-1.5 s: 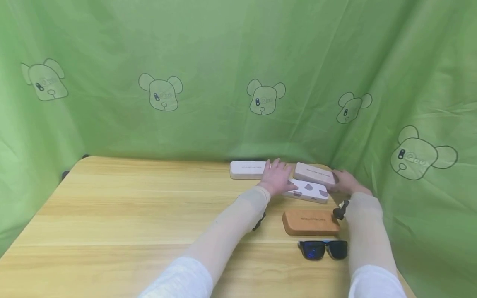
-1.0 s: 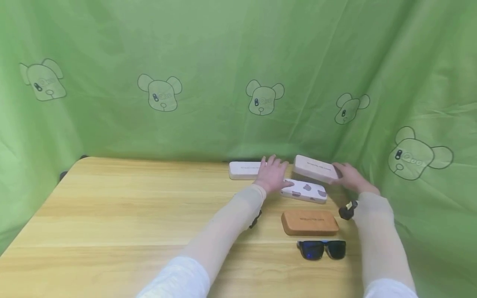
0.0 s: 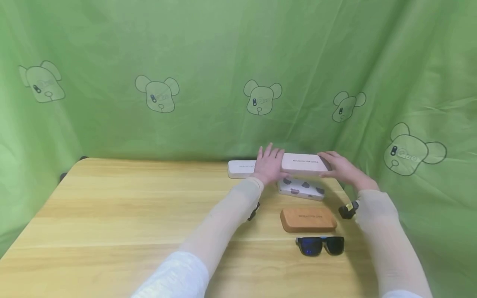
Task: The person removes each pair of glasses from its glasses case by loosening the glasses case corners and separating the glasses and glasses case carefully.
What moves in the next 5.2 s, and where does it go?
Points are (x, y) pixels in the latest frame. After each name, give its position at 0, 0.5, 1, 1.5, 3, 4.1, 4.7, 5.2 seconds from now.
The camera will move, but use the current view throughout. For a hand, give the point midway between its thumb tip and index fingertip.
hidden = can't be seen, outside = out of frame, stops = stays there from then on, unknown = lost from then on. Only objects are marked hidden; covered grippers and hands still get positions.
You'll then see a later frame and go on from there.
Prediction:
pale pink glasses case: (304, 165) (302, 165) (300, 167) (293, 170) (267, 189) (257, 207) (257, 214) (258, 217)
left hand: (299, 161) (295, 162) (294, 164) (286, 168) (261, 187) (250, 206) (250, 214) (250, 216)
right hand: (329, 164) (326, 165) (326, 167) (320, 171) (294, 189) (283, 206) (283, 213) (284, 216)

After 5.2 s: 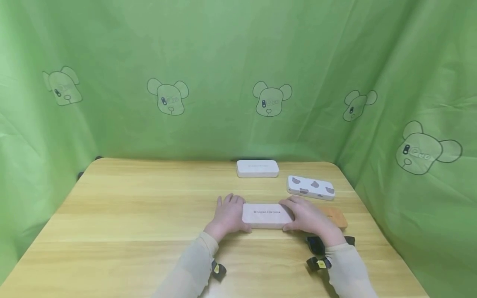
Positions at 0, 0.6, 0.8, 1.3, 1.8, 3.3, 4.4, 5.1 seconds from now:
right hand: (292, 214) (292, 217) (292, 217) (287, 211) (279, 215) (281, 211) (282, 207) (281, 204)

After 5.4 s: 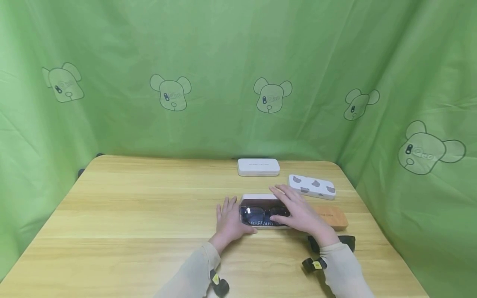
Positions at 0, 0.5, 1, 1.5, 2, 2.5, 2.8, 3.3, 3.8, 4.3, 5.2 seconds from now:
black-framed clear eyeglasses: (266, 215) (266, 215) (266, 215) (266, 215) (266, 215) (264, 215) (265, 215) (266, 215) (269, 214) (271, 214) (277, 218)
right hand: (282, 201) (286, 198) (288, 198) (280, 207) (278, 209) (278, 211) (279, 212) (279, 211) (282, 209) (284, 208) (291, 213)

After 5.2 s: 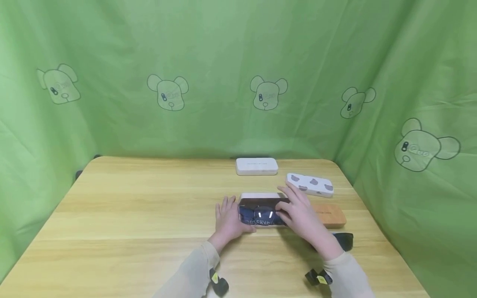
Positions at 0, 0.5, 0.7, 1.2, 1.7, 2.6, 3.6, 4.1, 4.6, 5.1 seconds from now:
black-framed clear eyeglasses: (274, 216) (279, 224) (280, 227) (280, 232) (280, 235) stops
right hand: (289, 211) (294, 219) (292, 222) (293, 226) (293, 230) (292, 233) (292, 228) (293, 219) (288, 205) (282, 196)

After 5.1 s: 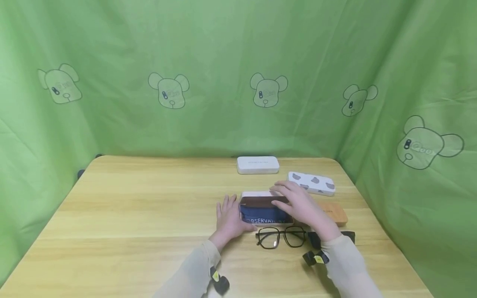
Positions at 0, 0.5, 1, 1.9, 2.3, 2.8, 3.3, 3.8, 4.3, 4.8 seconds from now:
right hand: (282, 195) (280, 189) (282, 186) (283, 192) (282, 196) (283, 200) (282, 207) stops

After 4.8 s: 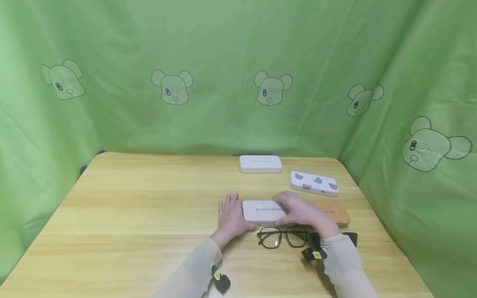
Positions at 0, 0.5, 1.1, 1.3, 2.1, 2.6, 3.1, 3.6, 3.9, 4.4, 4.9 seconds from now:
left hand: (263, 213) (262, 211) (264, 207) (265, 204) (279, 187) (286, 177) (294, 171) (297, 172) (299, 172) (303, 173) (303, 173)
right hand: (285, 209) (288, 203) (304, 194) (309, 191) (329, 177) (332, 174) (334, 179) (335, 183) (334, 185) (333, 186) (331, 183)

